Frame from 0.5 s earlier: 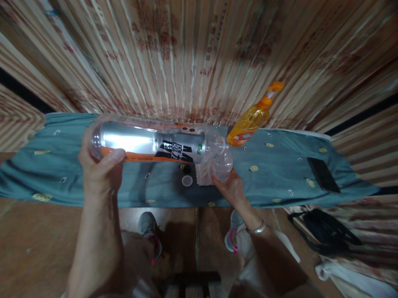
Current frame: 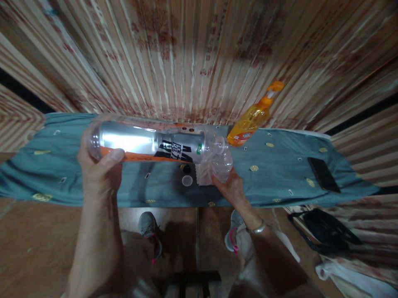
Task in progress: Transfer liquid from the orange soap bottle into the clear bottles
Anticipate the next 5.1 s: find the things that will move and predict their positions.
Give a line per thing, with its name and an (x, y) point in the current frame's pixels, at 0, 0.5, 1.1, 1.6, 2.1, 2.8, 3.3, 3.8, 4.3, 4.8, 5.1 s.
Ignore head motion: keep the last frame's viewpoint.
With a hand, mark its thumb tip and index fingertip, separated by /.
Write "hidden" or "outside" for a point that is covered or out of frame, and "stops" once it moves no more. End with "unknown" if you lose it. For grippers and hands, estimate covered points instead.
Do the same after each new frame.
left hand: (124, 145)/(121, 144) (129, 154)/(114, 127) (123, 146)/(114, 152) (131, 152)/(116, 124) (135, 158)/(115, 124) (134, 153)/(79, 91) (131, 157)/(82, 101) (131, 158)/(90, 111) (127, 147)/(116, 128) (127, 146)/(119, 137) (127, 146)/(118, 136)
right hand: (213, 175)/(222, 161) (213, 175)/(223, 161) (213, 175)/(223, 162) (213, 175)/(222, 161) (213, 176)/(220, 167) (213, 177)/(221, 170) stops

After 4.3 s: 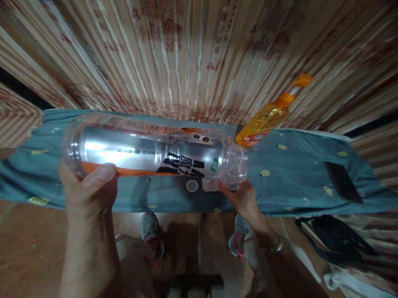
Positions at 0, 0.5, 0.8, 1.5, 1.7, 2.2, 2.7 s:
left hand: (121, 158)/(108, 133) (121, 157)/(113, 144) (122, 157)/(111, 142) (119, 158)/(115, 137) (127, 174)/(85, 113) (120, 157)/(111, 138) (123, 166)/(45, 84)
right hand: (221, 181)/(227, 175) (221, 182)/(227, 177) (221, 181)/(228, 174) (220, 181)/(227, 176) (220, 182)/(228, 176) (221, 181)/(227, 170) (219, 181)/(229, 165)

